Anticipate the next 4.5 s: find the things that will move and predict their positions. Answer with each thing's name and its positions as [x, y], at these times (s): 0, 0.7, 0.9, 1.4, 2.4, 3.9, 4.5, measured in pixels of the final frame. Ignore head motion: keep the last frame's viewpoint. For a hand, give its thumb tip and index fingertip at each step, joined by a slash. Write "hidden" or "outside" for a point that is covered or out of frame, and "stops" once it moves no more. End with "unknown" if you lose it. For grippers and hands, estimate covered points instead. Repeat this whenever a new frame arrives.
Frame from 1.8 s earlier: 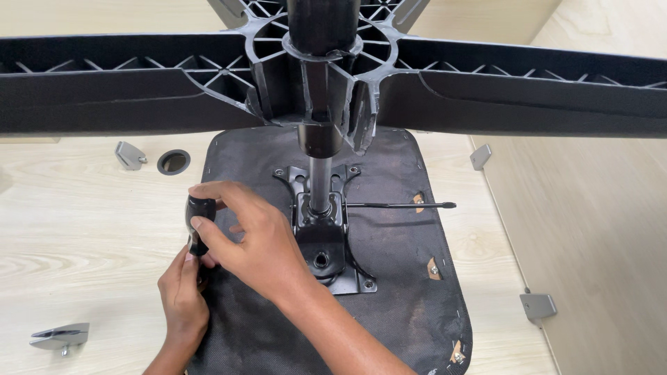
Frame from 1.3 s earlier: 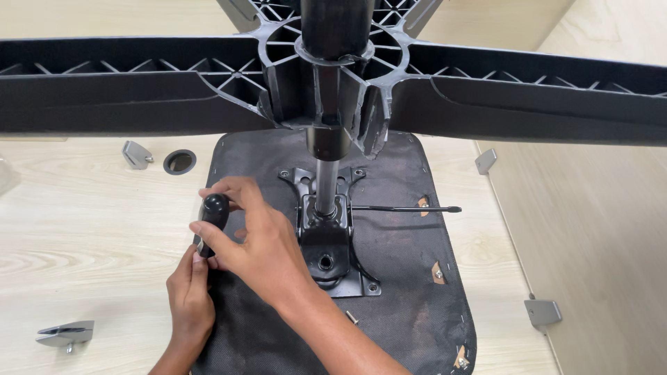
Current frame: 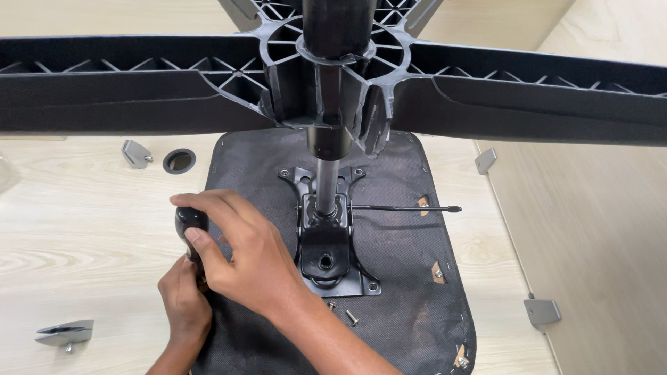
black-handled screwdriver: [192, 230] [207, 223] [212, 220] [219, 212] [213, 219] [183, 232] [177, 229]
left hand: [187, 260]/[209, 273] [188, 255]/[204, 255] [193, 254]/[204, 253] [191, 265]/[208, 253] [212, 279]/[201, 272] [221, 285]/[198, 273] [217, 284]/[201, 275]
right hand: [191, 234]/[179, 203] [196, 227]/[198, 198] [200, 223]/[207, 195] [204, 213]/[207, 188] [194, 227]/[196, 193] [166, 243]/[166, 208] [160, 241]/[159, 205]

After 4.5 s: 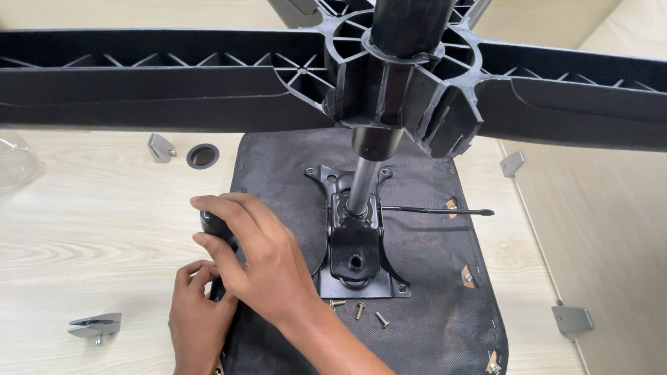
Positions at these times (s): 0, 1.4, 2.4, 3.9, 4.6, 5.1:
black-handled screwdriver: [217, 228] [196, 243] [198, 244] [183, 245] [191, 243] [197, 248]
right hand: [200, 239]/[200, 203] [178, 255]/[176, 217] [168, 261]/[177, 219] [168, 261]/[159, 225] [177, 253]/[171, 225] [171, 254]/[170, 227]

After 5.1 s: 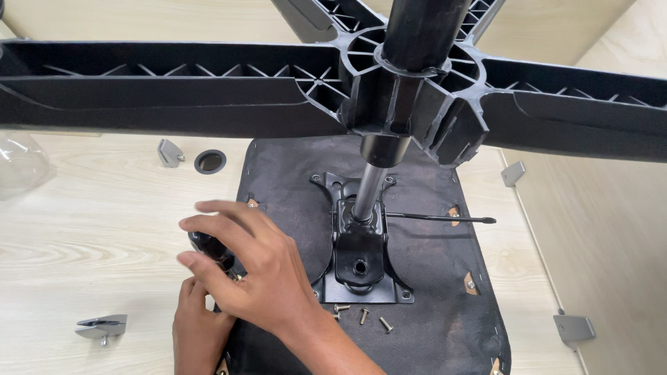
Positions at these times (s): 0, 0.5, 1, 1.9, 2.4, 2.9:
black-handled screwdriver: [211, 247] [211, 244] [225, 240] [213, 239] [227, 235] [222, 241]
left hand: [243, 295]/[220, 275] [246, 294]/[224, 272] [264, 285]/[247, 240] stops
right hand: [186, 253]/[186, 227] [185, 256]/[195, 222] [208, 250]/[211, 216] [204, 251]/[194, 222] [212, 245]/[212, 223] [191, 251]/[212, 224]

